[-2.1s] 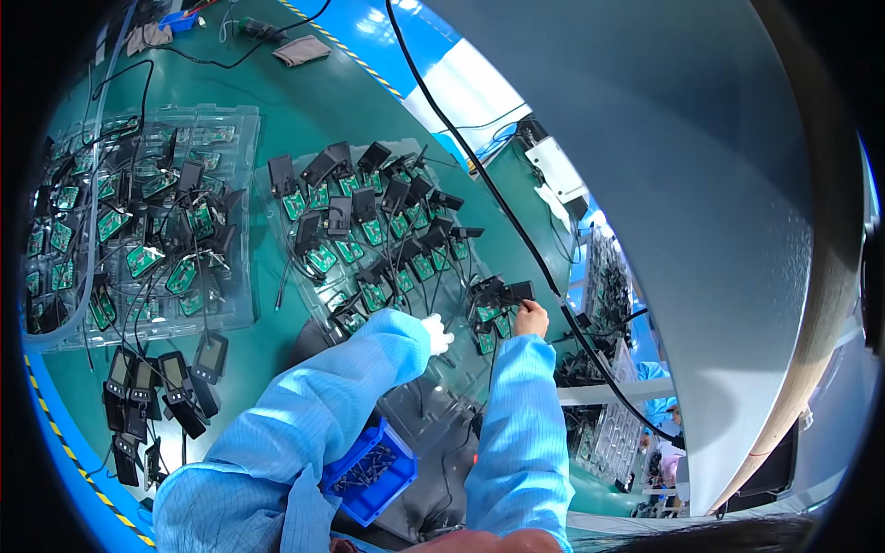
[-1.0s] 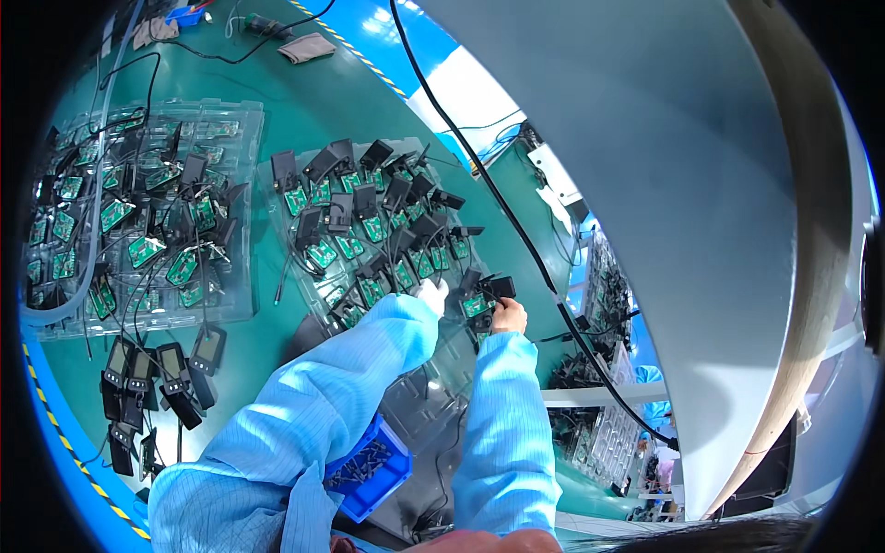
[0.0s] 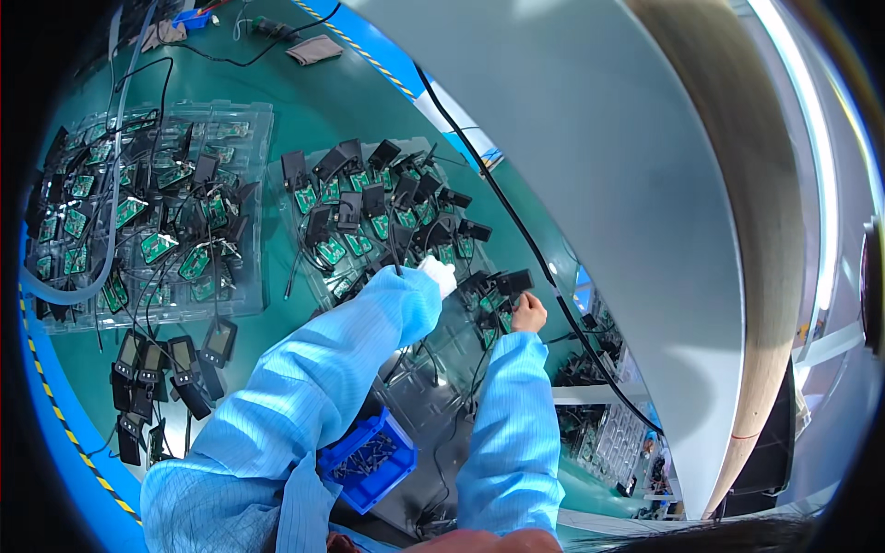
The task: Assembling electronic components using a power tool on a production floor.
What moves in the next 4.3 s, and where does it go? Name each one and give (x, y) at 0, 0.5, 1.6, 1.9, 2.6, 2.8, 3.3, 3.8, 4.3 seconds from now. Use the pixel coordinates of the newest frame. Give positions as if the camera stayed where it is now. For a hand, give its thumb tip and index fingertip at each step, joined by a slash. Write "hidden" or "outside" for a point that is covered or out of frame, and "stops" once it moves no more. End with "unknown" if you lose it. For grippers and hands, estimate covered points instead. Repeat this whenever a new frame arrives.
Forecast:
bunch of wired display modules: (503, 289) (532, 274) (493, 301) (486, 298) hidden hidden hidden hidden hidden
bunch of wired display modules: (199, 365) (199, 365) (199, 365) (199, 365) (199, 365) (199, 365) (205, 436) (314, 463) (523, 329)
left hand: (436, 293)/(438, 289) (443, 271)/(444, 266) (434, 275)/(450, 261) (393, 269)/(408, 258) (121, 465)/(121, 451) (145, 484)/(144, 468) (188, 493)/(183, 467) (234, 449)/(246, 390) (421, 342)/(441, 339)
right hand: (524, 294)/(524, 291) (551, 288)/(547, 284) (481, 322)/(476, 313) (459, 321)/(461, 306) (204, 423)/(218, 412) (211, 414)/(219, 409) (219, 468)/(223, 467) (345, 514)/(339, 502) (528, 349)/(522, 357)

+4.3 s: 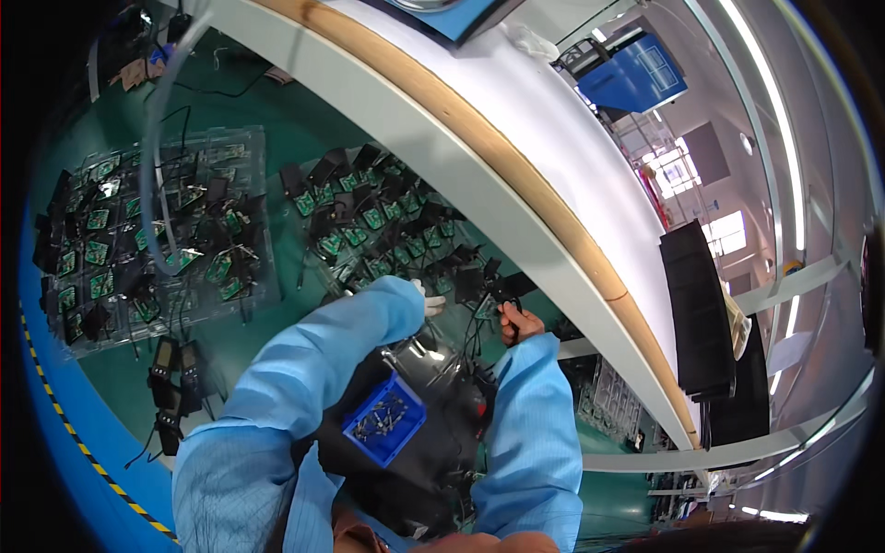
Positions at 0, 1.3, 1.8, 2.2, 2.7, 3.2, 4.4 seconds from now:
bunch of wired display modules: (501, 288) (452, 299) (466, 303) (482, 307) (415, 310) (398, 318) (390, 326)
left hand: (416, 311)/(433, 307) (414, 286)/(423, 282) (421, 286)/(427, 281) (432, 273)/(431, 267) (437, 277)/(436, 271) (432, 281)/(432, 273) (414, 281)/(421, 272)
right hand: (505, 303)/(502, 310) (461, 289)/(457, 297) (512, 286)/(508, 290) (517, 324)/(509, 324) (439, 315)/(440, 313) (422, 330)/(423, 328) (411, 300)/(421, 299)

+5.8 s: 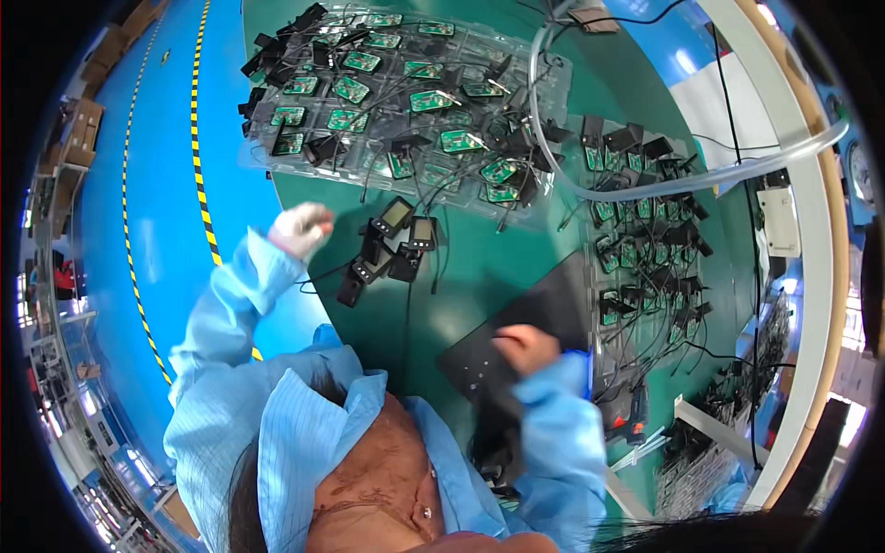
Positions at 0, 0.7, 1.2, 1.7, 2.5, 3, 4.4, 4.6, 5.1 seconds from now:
bunch of wired display modules: (390, 245) (390, 279) (419, 277) (522, 352) (715, 395) (696, 360) (678, 338) (667, 335) (659, 343)
left hand: (324, 233)/(333, 219) (356, 286)/(363, 279) (359, 256)/(357, 247) (496, 404)/(501, 391) (642, 358)/(652, 358) (624, 350)/(632, 351) (625, 339)/(625, 341) (625, 338)/(625, 340) (649, 331)/(651, 325)
right hand: (500, 340)/(506, 330) (395, 314)/(395, 304) (392, 310)/(392, 296) (507, 405)/(503, 391) (718, 410)/(721, 409) (706, 378)/(706, 378) (689, 356)/(687, 357) (673, 355)/(673, 357) (666, 357)/(663, 361)

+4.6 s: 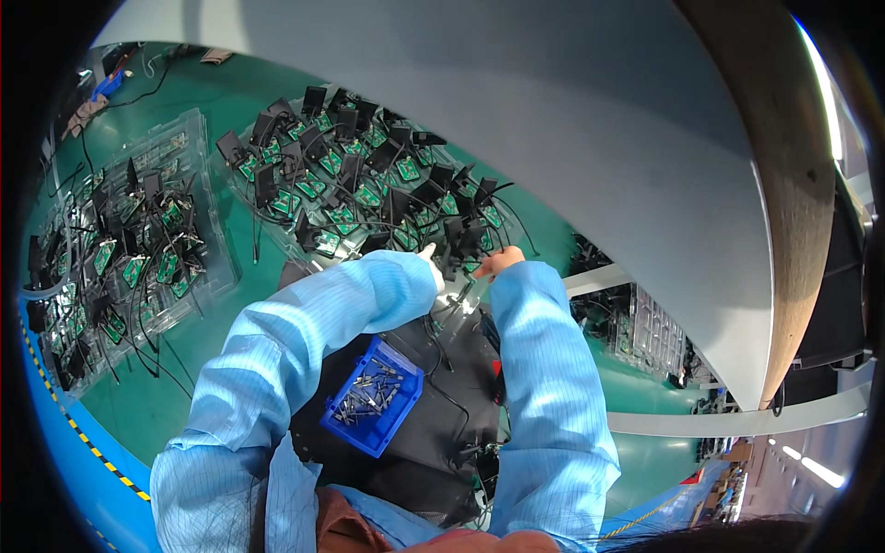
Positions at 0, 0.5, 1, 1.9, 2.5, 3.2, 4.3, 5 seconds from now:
bunch of wired display modules: (463, 246) (468, 260) (480, 260) (494, 267) (523, 256) (552, 262) (555, 283) (528, 277)
left hand: (426, 288)/(428, 289) (442, 260)/(440, 253) (460, 304)/(459, 283) (439, 295)/(442, 282) (482, 236)/(494, 227) (473, 231)/(474, 227) (457, 284)/(463, 281) (341, 317)/(357, 305)
right hand: (488, 256)/(492, 259) (489, 265)/(491, 270) (514, 257)/(525, 246) (542, 254)/(543, 250) (561, 242)/(559, 239) (593, 246)/(597, 246) (602, 252)/(608, 250) (574, 249)/(581, 252)

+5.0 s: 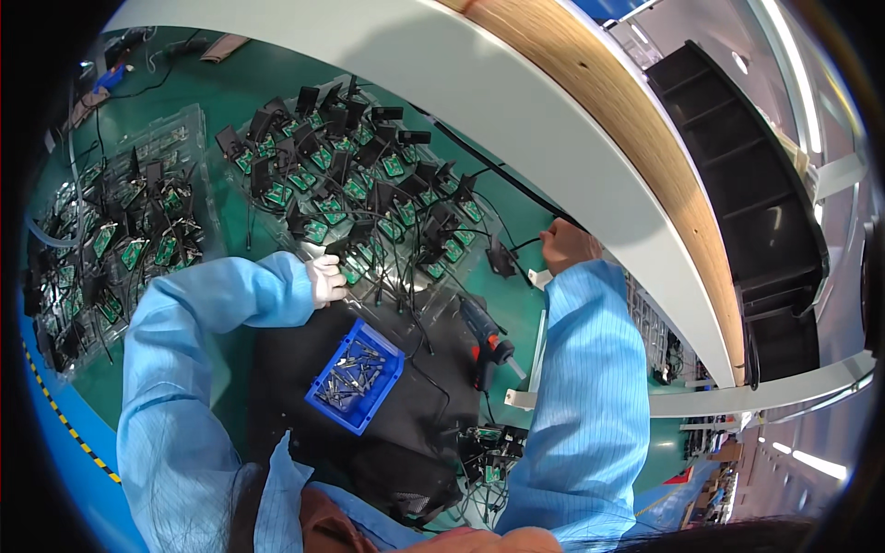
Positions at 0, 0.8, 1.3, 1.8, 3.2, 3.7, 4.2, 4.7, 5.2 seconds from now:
bunch of wired display modules: (502, 260) (442, 263) (426, 250) (413, 246) hidden hidden hidden hidden hidden
left hand: (327, 302)/(342, 291) (366, 271)/(371, 263) (385, 279)/(396, 277) (385, 268)/(396, 267) (343, 299)/(359, 279) (336, 281)/(346, 263) (285, 497)/(288, 480) (309, 530)/(306, 515) (328, 540)/(333, 526)
right hand: (544, 233)/(551, 237) (483, 248)/(492, 250) (467, 233)/(476, 239) (459, 225)/(465, 233) (423, 337)/(437, 314) (384, 540)/(391, 525) outside/(379, 548) (384, 543)/(385, 525) (403, 499)/(424, 486)

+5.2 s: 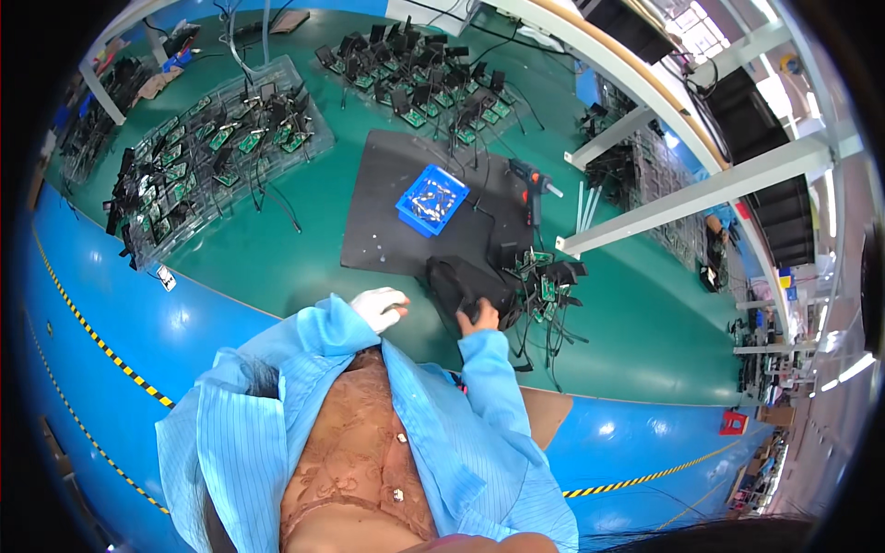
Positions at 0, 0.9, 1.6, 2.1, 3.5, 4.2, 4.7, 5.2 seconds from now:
blue-grey hot glue gun with orange trigger: (531, 181) (531, 181) (531, 181) (531, 181) (583, 164) (597, 92) (460, 155) (390, 228)
black fabric bag with strap: (467, 290) (440, 330) (431, 313) stops
black display module with circuit board: (509, 259) (509, 259) (472, 260) (368, 265) (312, 210) (319, 239) stops
left hand: (398, 315)/(404, 304) (398, 323)/(408, 316) (375, 259)/(392, 255) (350, 247)/(356, 250) (304, 214)/(308, 202) (300, 239)/(313, 226) (296, 246)/(310, 228) (302, 252)/(311, 231)
right hand: (466, 315)/(485, 303) (491, 331)/(502, 317) (483, 275)/(473, 272) (367, 311)/(362, 303) (573, 185)/(573, 175) (607, 152)/(601, 108) (495, 223)/(478, 201) (430, 284)/(413, 272)

